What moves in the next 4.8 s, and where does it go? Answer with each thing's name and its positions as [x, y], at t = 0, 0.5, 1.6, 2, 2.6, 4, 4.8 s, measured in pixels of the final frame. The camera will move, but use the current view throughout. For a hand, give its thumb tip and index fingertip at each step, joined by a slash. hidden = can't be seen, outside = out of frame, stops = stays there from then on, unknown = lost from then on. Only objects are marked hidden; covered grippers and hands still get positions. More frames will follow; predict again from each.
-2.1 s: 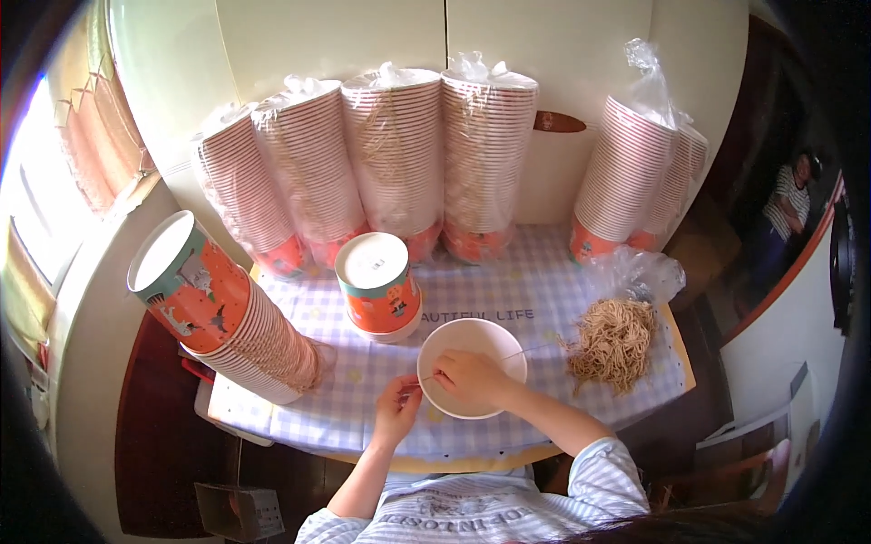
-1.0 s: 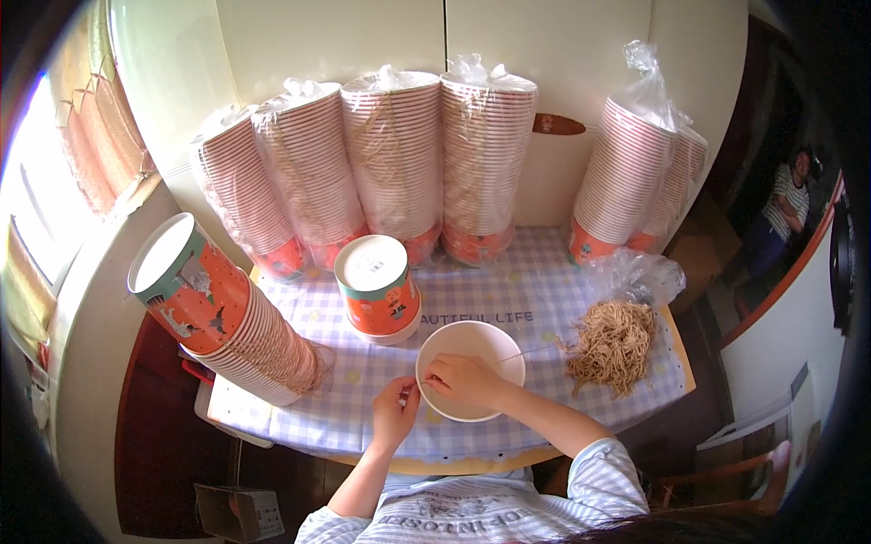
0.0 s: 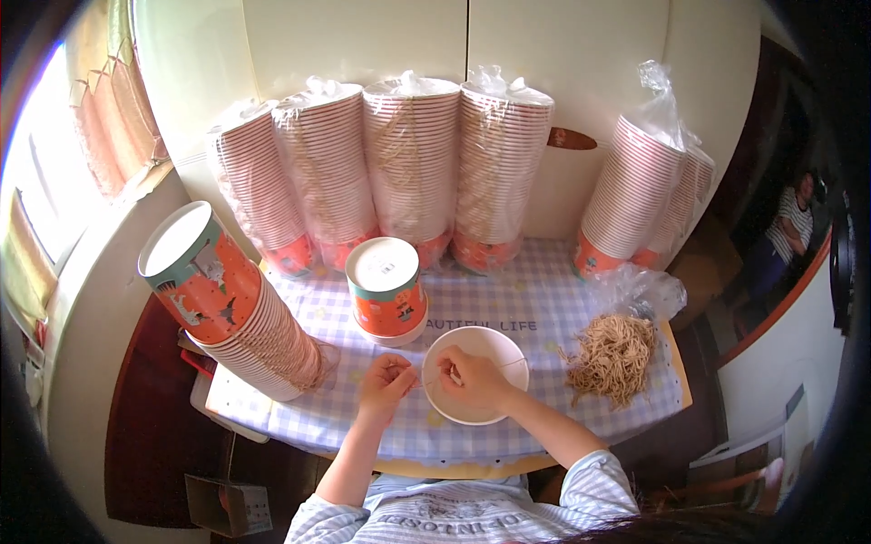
left hand: [412, 369]/[407, 367] [433, 376]/[433, 369] [420, 374]/[418, 370] [420, 379]/[417, 371] [414, 385]/[408, 375] [418, 390]/[419, 381] [422, 383]/[414, 378]
right hand: [443, 377]/[442, 364] [450, 372]/[445, 368] [437, 391]/[435, 387] [429, 382]/[428, 368] stops

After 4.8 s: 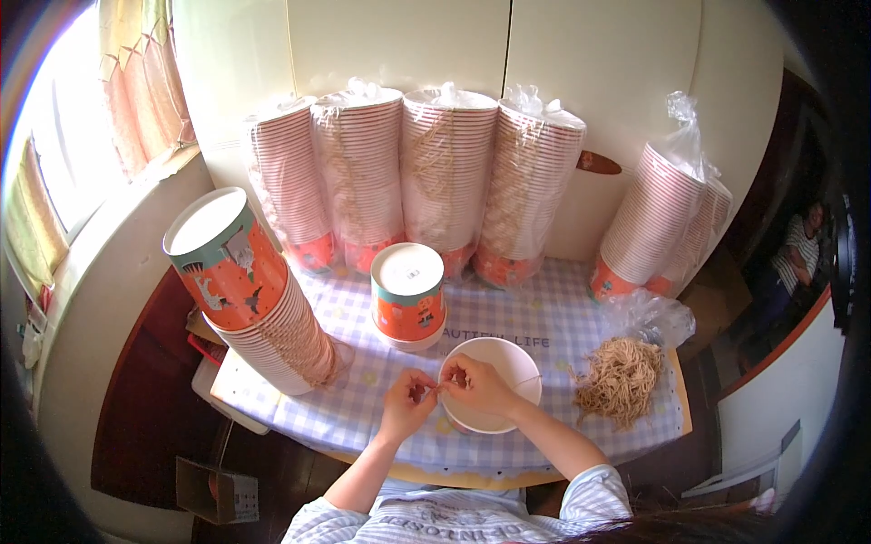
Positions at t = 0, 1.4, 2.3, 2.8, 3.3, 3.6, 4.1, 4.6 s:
piece of tan twine: [465, 388] [467, 385] [467, 382] [464, 382] [464, 382] [463, 383] [441, 406] [433, 429]
left hand: [435, 390]/[428, 384] [439, 390]/[437, 383] [439, 384]/[439, 382] [430, 377]/[431, 377] [429, 377]/[428, 375] [429, 376]/[428, 374] [422, 395]/[421, 392] [422, 421]/[424, 417]
right hand: [445, 385]/[446, 375] [445, 380]/[445, 375] [450, 379]/[448, 375] [449, 379]/[448, 377] [451, 381]/[450, 380] [450, 385]/[449, 383] [447, 429]/[443, 420] [421, 467]/[425, 459]

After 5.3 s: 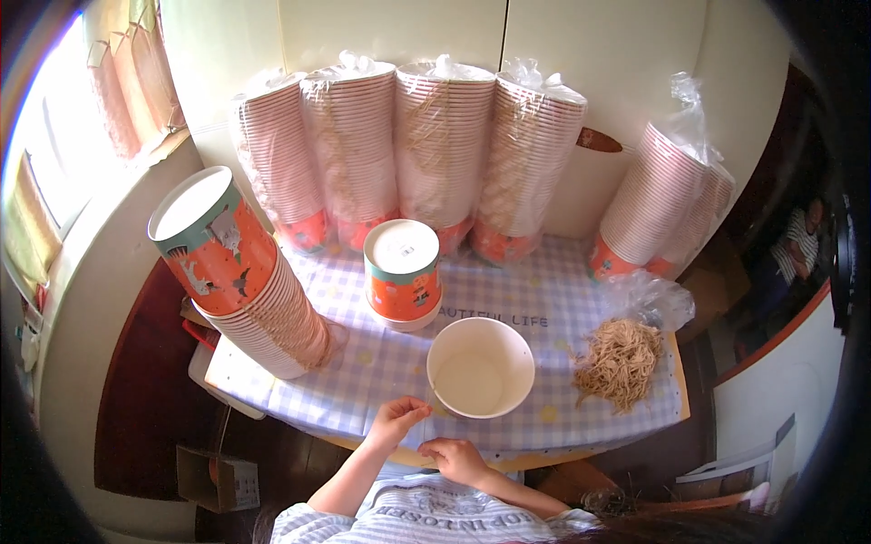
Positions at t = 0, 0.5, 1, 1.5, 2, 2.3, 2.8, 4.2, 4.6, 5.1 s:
orange paper bucket with white inside: [480, 367] [480, 367] [480, 367] [480, 367] [480, 367] [480, 367] [480, 367] [489, 396] [477, 391] [472, 390]
piece of tan twine: [431, 419] [429, 400] [433, 398] [450, 411] [449, 408] [449, 406] [468, 438] [571, 410] [532, 420] [513, 420]
left hand: [427, 409]/[429, 408] [427, 387]/[429, 388] [434, 393]/[432, 395] [449, 402]/[450, 402] [449, 401]/[448, 400] [449, 398]/[448, 400] [438, 398]/[437, 396] [461, 445]/[470, 440] [429, 424]/[444, 418] [501, 417]/[505, 406]
right hand: [426, 452]/[420, 449] [426, 465]/[417, 462] [445, 470]/[437, 466] [458, 470]/[447, 468] [443, 473]/[431, 471] [440, 472]/[429, 469] [508, 485]/[501, 483] [629, 387]/[610, 392] [566, 382]/[553, 390] [549, 413]/[539, 406]

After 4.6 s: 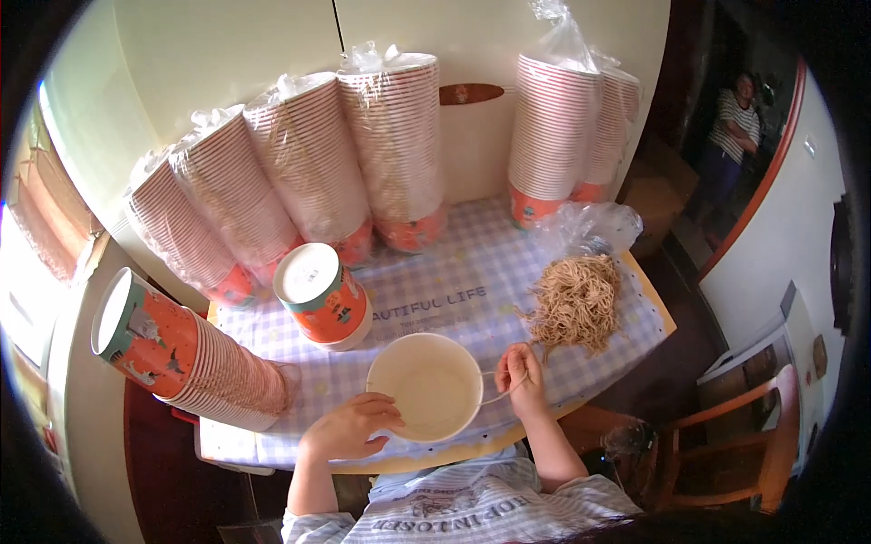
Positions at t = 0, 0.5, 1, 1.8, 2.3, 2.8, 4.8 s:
orange paper bucket with white inside: [425, 388] [425, 386] [428, 385] [398, 386] [397, 386] [397, 387] [415, 389]
piece of tan twine: [495, 397] [475, 403] [468, 409] [441, 400] [440, 400] [440, 401] [448, 409]
left hand: [391, 433]/[402, 423] [461, 404]/[462, 391] [474, 410]/[464, 406] [426, 424]/[422, 416] [428, 424]/[426, 415] [431, 425]/[427, 416] [459, 415]/[456, 410]
right hand: [516, 349]/[506, 360] [509, 385]/[498, 379] [480, 397]/[476, 390] [454, 397]/[467, 392] [453, 398]/[467, 391] [447, 401]/[454, 392] [470, 409]/[467, 399]

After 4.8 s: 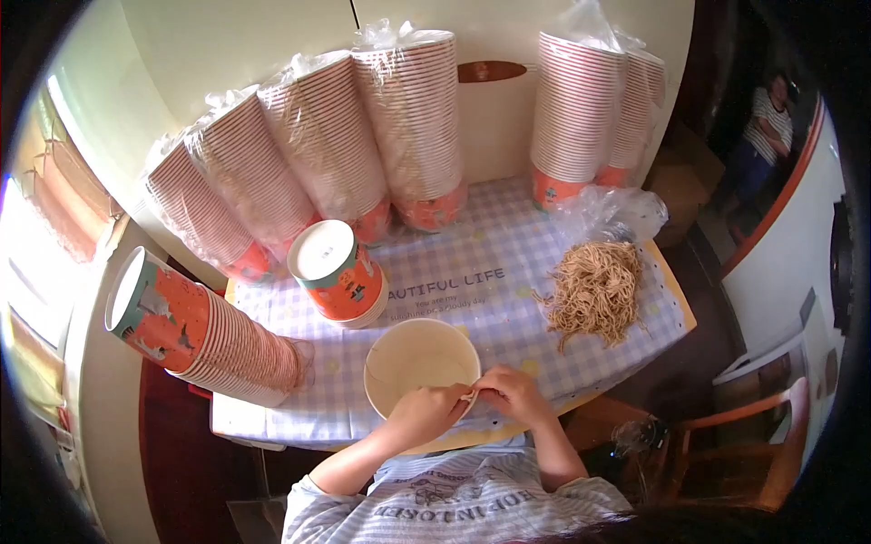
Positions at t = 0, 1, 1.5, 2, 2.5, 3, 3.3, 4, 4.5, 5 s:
piece of tan twine: [456, 393] [450, 381] [453, 377] [455, 372] [454, 369] [453, 375] [453, 377] [455, 374] [457, 378] [455, 366]
left hand: [466, 400]/[464, 394] [451, 376]/[455, 374] [462, 362]/[467, 366] [471, 376]/[479, 365] [466, 372]/[471, 369] [463, 369]/[467, 366] [463, 376]/[464, 369] [464, 365]/[463, 363] [452, 382]/[450, 374] [453, 351]/[454, 343]
right hand: [478, 394]/[475, 384] [475, 382]/[480, 374] [471, 374]/[480, 370] [468, 358]/[468, 352] [474, 369]/[473, 357] [476, 384]/[479, 380] [468, 385]/[474, 379] [469, 375]/[477, 367] [472, 372]/[479, 362] [470, 370]/[478, 357]

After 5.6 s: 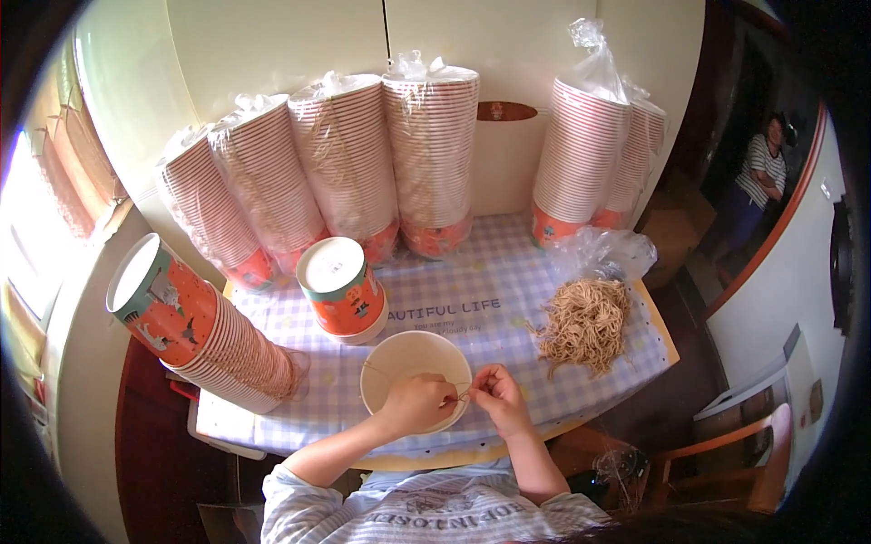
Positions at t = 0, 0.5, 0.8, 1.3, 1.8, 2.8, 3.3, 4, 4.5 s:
left hand: [453, 404]/[450, 399] [453, 394]/[456, 388] [457, 398]/[461, 392] [462, 398]/[464, 394] [460, 397]/[457, 380] [459, 397]/[460, 383] [462, 390]/[463, 385] [455, 386]/[455, 376] [473, 397]/[472, 392]

